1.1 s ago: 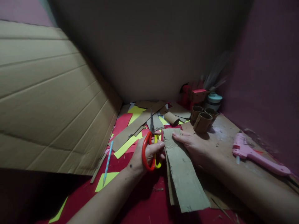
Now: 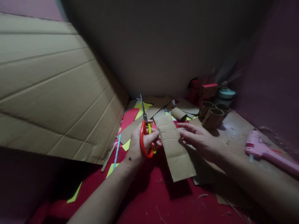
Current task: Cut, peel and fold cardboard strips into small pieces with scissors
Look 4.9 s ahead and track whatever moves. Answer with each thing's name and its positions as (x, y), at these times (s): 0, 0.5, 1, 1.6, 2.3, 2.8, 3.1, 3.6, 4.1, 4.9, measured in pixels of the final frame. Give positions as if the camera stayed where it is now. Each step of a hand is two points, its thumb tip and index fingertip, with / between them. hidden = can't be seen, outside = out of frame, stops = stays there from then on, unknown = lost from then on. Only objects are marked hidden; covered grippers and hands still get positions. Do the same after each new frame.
red and yellow scissors: (146, 126) (145, 127) (142, 131) stops
brown cardboard strip: (174, 147) (176, 139) (182, 125) (176, 140) (176, 144) (175, 162) (175, 158) (176, 138) (173, 171) (172, 167)
left hand: (163, 130)/(155, 122) (143, 131)/(140, 128) (166, 134)/(163, 124) (172, 136)/(172, 134) (173, 137)/(169, 137) (171, 146)/(167, 142) (172, 146)/(166, 143) (167, 144)/(167, 142) (164, 176)/(169, 175) (165, 183)/(168, 182)
right hand: (179, 130)/(175, 125) (182, 132)/(181, 131) (188, 127)/(182, 124) (185, 125)/(174, 129) (183, 129)/(174, 136) (177, 136)/(171, 141) (176, 134)/(171, 143) (183, 144)/(178, 141) (187, 181)/(179, 180) unknown

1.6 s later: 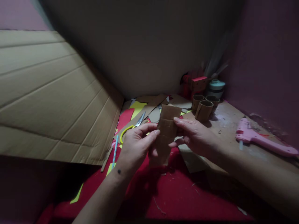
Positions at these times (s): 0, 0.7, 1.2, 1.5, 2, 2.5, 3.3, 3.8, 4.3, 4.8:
brown cardboard strip: (165, 134) (165, 138) (166, 154) (165, 151) (165, 132) (167, 164) (167, 161) (164, 149) (163, 141) (163, 140)
left hand: (161, 131)/(162, 129) (162, 131)/(159, 132) (160, 140)/(157, 137) (161, 140)/(157, 138) (157, 139)/(157, 136) (159, 170)/(165, 168) (160, 176)/(164, 174) (166, 155)/(157, 164) (161, 143)/(161, 147) (162, 142)/(159, 149)
right hand: (173, 119)/(164, 124) (171, 123)/(164, 130) (167, 130)/(162, 136) (166, 128)/(162, 138) (171, 136)/(166, 135) (180, 171)/(174, 172) unknown

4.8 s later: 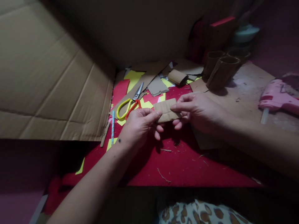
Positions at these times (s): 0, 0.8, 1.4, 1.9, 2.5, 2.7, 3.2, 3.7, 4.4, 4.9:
brown cardboard strip: (166, 111) (162, 97) (162, 88) (161, 91) (167, 94) (169, 95) (169, 97) (164, 98) (168, 108) (173, 123)
left hand: (164, 113)/(161, 122) (162, 111)/(156, 119) (163, 108)/(151, 104) (166, 111)/(163, 117) (171, 113)/(169, 116) (172, 114)/(171, 127) (177, 117)/(174, 116) (170, 111)/(169, 119) (169, 110)/(173, 104) (167, 114)/(171, 107)
right hand: (166, 106)/(181, 106) (168, 110)/(175, 102) (166, 112)/(163, 112) (163, 114)/(163, 124) (170, 103)/(166, 110) (173, 103)/(174, 114) (173, 105)/(174, 114) (164, 123)/(170, 137) (174, 109)/(172, 107) (173, 113)/(174, 107)

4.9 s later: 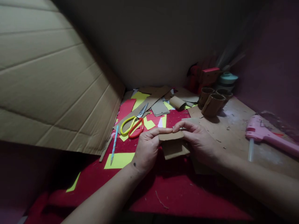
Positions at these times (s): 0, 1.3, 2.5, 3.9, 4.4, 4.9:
brown cardboard strip: (174, 144) (180, 143) (174, 140) (174, 139) (174, 138) (172, 139)
left hand: (169, 135)/(172, 130) (174, 142)/(179, 133) (170, 138)/(174, 129) (170, 141)/(173, 131) (170, 139)/(172, 132) (168, 137)/(172, 133)
right hand: (174, 135)/(176, 130) (178, 132)/(183, 132) (177, 142)/(171, 130) (178, 141)/(174, 135) (177, 138)/(173, 135) (176, 137)/(171, 133)

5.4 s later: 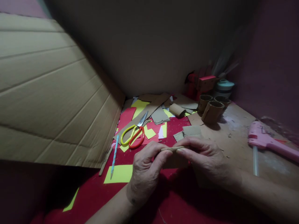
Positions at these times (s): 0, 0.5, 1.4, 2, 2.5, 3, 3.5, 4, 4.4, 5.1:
brown cardboard strip: (174, 157) (176, 159) (176, 158) (175, 158) (174, 150) (176, 151) (175, 152) (177, 151) (176, 148) (175, 150)
left hand: (169, 151)/(173, 154) (173, 151)/(174, 152) (174, 151)/(174, 156) (164, 140)/(167, 152) (171, 136)/(167, 144) (168, 137)/(170, 146) (171, 139)/(172, 147) (174, 136)/(172, 142) (172, 135)/(169, 141) (172, 138)/(168, 141)
right hand: (177, 150)/(174, 152) (177, 153)/(175, 158) (177, 149)/(175, 156) (177, 143)/(181, 157) (174, 145)/(171, 153) (175, 142)/(175, 153) (174, 142)/(176, 153) (172, 140)/(174, 157) (170, 151)/(167, 137) (171, 160)/(167, 141)

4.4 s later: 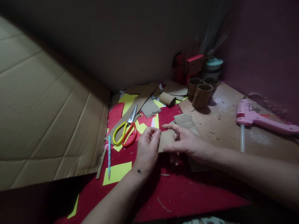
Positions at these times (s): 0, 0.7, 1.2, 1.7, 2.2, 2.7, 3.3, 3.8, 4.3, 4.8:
brown cardboard strip: (168, 141) (166, 143) (171, 148) (169, 147) (170, 147) (171, 142) (168, 136) (164, 135) (170, 140) (171, 140)
left hand: (162, 129)/(160, 134) (162, 132)/(159, 135) (166, 137)/(163, 138) (163, 133)/(162, 140) (162, 134)/(162, 141) (175, 141)/(172, 142) (171, 141)/(169, 137) (170, 142)/(165, 133) (173, 148)/(171, 140) (175, 148)/(174, 144)
right hand: (160, 147)/(159, 131) (163, 155)/(158, 135) (167, 134)/(168, 144) (168, 135)/(170, 144) (170, 133)/(173, 142) (168, 131)/(173, 140) (166, 131)/(162, 125) (168, 135)/(161, 118) (170, 130)/(171, 136) (166, 144)/(164, 139)

